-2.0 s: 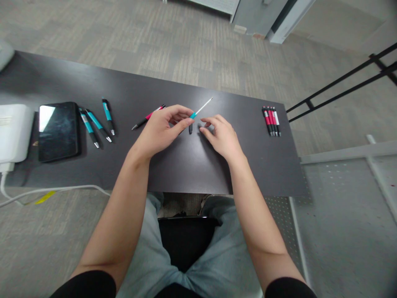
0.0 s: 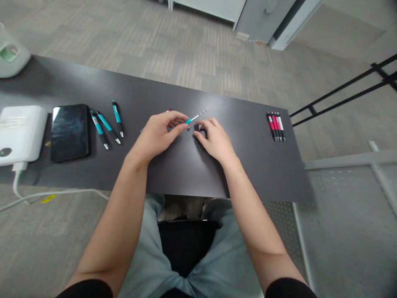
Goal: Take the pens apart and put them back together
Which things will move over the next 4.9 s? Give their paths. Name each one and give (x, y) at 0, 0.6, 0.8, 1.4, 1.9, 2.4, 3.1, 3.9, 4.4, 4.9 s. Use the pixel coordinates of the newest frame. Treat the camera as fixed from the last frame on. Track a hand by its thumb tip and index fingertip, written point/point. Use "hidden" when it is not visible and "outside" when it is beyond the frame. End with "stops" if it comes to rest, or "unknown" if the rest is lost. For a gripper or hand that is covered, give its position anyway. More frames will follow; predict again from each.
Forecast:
black pen grip section: (197, 128) (217, 115) (220, 112) (215, 112) (200, 119) (196, 123) stops
right hand: (195, 133)/(193, 126) (216, 109)/(222, 110) (222, 107)/(226, 108) (218, 108)/(224, 109) (200, 117)/(210, 115) (196, 121)/(204, 121) (198, 124)/(203, 124) (197, 121)/(205, 133) stops

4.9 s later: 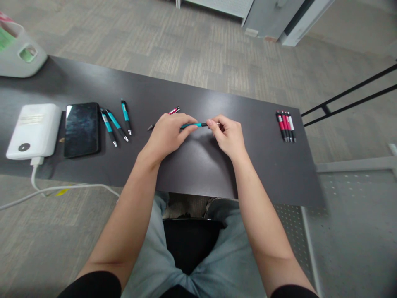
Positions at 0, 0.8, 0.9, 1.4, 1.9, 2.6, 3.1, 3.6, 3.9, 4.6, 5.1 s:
teal pen: (198, 125) (198, 125) (197, 125) (177, 118) (184, 122) (187, 126) (189, 124) (191, 125) (192, 123) (189, 125) (203, 125)
black pen grip section: (205, 124) (204, 125) (203, 125) (187, 115) (193, 120) (197, 126) (198, 123) (199, 124) (198, 124) (197, 124) (207, 117)
pen tip cone: hidden hidden hidden (195, 128) (206, 120) hidden hidden hidden hidden hidden hidden
left hand: (196, 126)/(198, 129) (195, 127)/(196, 128) (195, 127)/(196, 127) (175, 121)/(177, 118) (182, 125)/(183, 123) (187, 128)/(187, 127) (188, 127)/(190, 124) (188, 125)/(191, 128) (187, 125)/(191, 126) (186, 126)/(187, 127) (205, 129)/(205, 127)
right hand: (203, 118)/(210, 131) (202, 118)/(209, 133) (200, 118)/(209, 133) (200, 131)/(194, 126) (202, 121)/(203, 120) (199, 121)/(203, 132) (202, 118)/(207, 130) (203, 118)/(208, 131) (202, 118)/(208, 131) (200, 118)/(209, 132) (198, 123)/(204, 119)

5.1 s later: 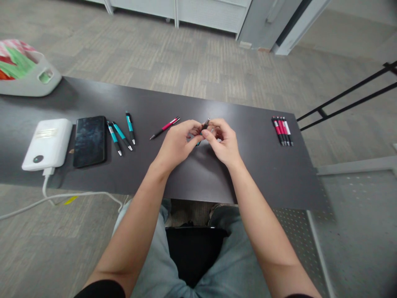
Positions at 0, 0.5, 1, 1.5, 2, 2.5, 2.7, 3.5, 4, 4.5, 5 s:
teal pen: (202, 132) (196, 124) (238, 128) (243, 127) (298, 128) (293, 131) (292, 130) (282, 130) stops
red pen: (165, 127) (165, 127) (165, 127) (165, 127) (165, 127) (165, 127) (165, 127) (169, 124) (186, 113) (216, 132) (229, 145)
black pen grip section: (205, 125) (185, 118) (208, 129) (228, 139) hidden hidden hidden hidden hidden hidden hidden
left hand: (204, 137)/(204, 134) (207, 127)/(193, 123) (227, 141)/(213, 136) (240, 135)/(219, 132) (238, 146)/(228, 142) (236, 144)/(226, 141) (236, 143)/(224, 143) (166, 129)/(163, 129) (196, 117)/(174, 94) (214, 138)/(199, 136) (220, 121)/(219, 130)
right hand: (197, 132)/(203, 128) (201, 133)/(209, 126) (220, 122)/(223, 127) (224, 146)/(229, 144) (278, 138)/(277, 140) (276, 142)/(277, 145) (276, 143)/(277, 145) (269, 132)/(275, 136) (219, 129)/(220, 131) (222, 122)/(222, 128) (217, 125)/(210, 136)

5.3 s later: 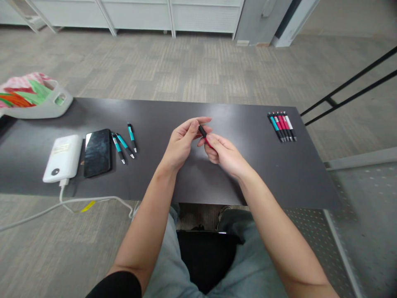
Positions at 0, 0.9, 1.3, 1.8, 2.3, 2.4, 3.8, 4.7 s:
black pen grip section: hidden hidden (207, 130) (207, 130) hidden hidden (200, 126) (200, 125)
left hand: (200, 117)/(205, 124) (201, 117)/(201, 123) (183, 121)/(181, 120) (178, 140)/(176, 134) (206, 119)/(212, 128) (205, 117)/(211, 127) (211, 125)/(198, 128) (212, 119)/(198, 125)
right hand: (202, 129)/(201, 146) (199, 134)/(205, 139) (205, 136)/(213, 136) (206, 134)/(212, 137) (200, 131)/(201, 146) (201, 130)/(201, 144) (196, 136)/(206, 137) (203, 131)/(203, 135)

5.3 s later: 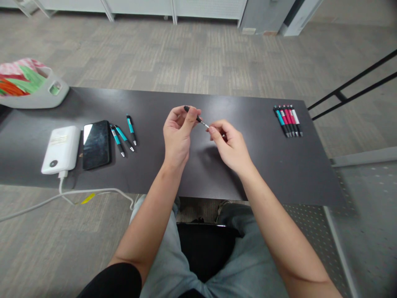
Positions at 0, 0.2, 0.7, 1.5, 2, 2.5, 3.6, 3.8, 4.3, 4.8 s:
red pen: (218, 133) (222, 134) (225, 132) (224, 135) (233, 133) (229, 135) (218, 143) (218, 142) (223, 138) (227, 134)
black pen grip section: (192, 113) (180, 110) (184, 119) (185, 133) stops
white ink refill: (204, 124) (205, 127) (209, 124) (206, 127) (216, 126) (211, 129) (202, 129) (203, 127) (205, 136) (205, 136)
small pen spring: hidden (201, 124) (206, 122) (202, 125) hidden hidden (193, 133) stops
left hand: (199, 100)/(189, 113) (183, 97)/(176, 107) (193, 118)/(183, 113) (201, 133)/(203, 120) (190, 127)/(190, 127) (195, 134)/(194, 135) (201, 108)/(194, 113) (189, 105)/(185, 110) (179, 109)/(177, 113) (185, 113)/(180, 117)
right hand: (204, 126)/(208, 134) (206, 130)/(211, 136) (210, 129)/(216, 133) (209, 132)/(213, 136) (221, 130)/(221, 133) (217, 133)/(217, 136) (205, 140)/(209, 147) (207, 139)/(212, 148) (216, 135)/(213, 141) (219, 136)/(220, 136)

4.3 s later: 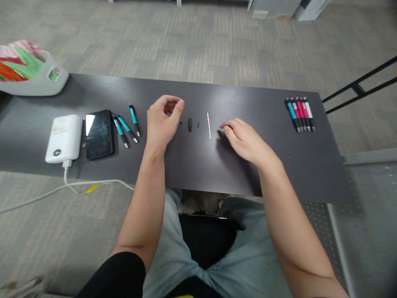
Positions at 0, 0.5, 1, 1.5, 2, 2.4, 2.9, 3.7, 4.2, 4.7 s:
red pen: (228, 131) (233, 127) (241, 124) (238, 125) (236, 132) (236, 132) (235, 128) (234, 119) (229, 126) (201, 109)
small white click plunger: hidden hidden (222, 130) (222, 130) (222, 130) (222, 130) (222, 130) (227, 111) hidden hidden
left hand: (184, 99)/(181, 104) (190, 103)/(184, 107) (191, 106)/(186, 109) (194, 113)/(193, 113) (164, 99)/(157, 106) (164, 118)/(166, 116) (220, 132)/(220, 128) (231, 108)/(219, 110) (235, 115)/(225, 115) (210, 86)/(204, 90)
right hand: (221, 128)/(218, 134) (225, 129)/(226, 129) (237, 128)/(231, 122) (236, 130)/(233, 122) (256, 125)/(253, 123) (254, 125)/(253, 125) (231, 132)/(239, 132) (235, 127)/(234, 123) (230, 133)/(227, 127) (220, 131)/(217, 127)

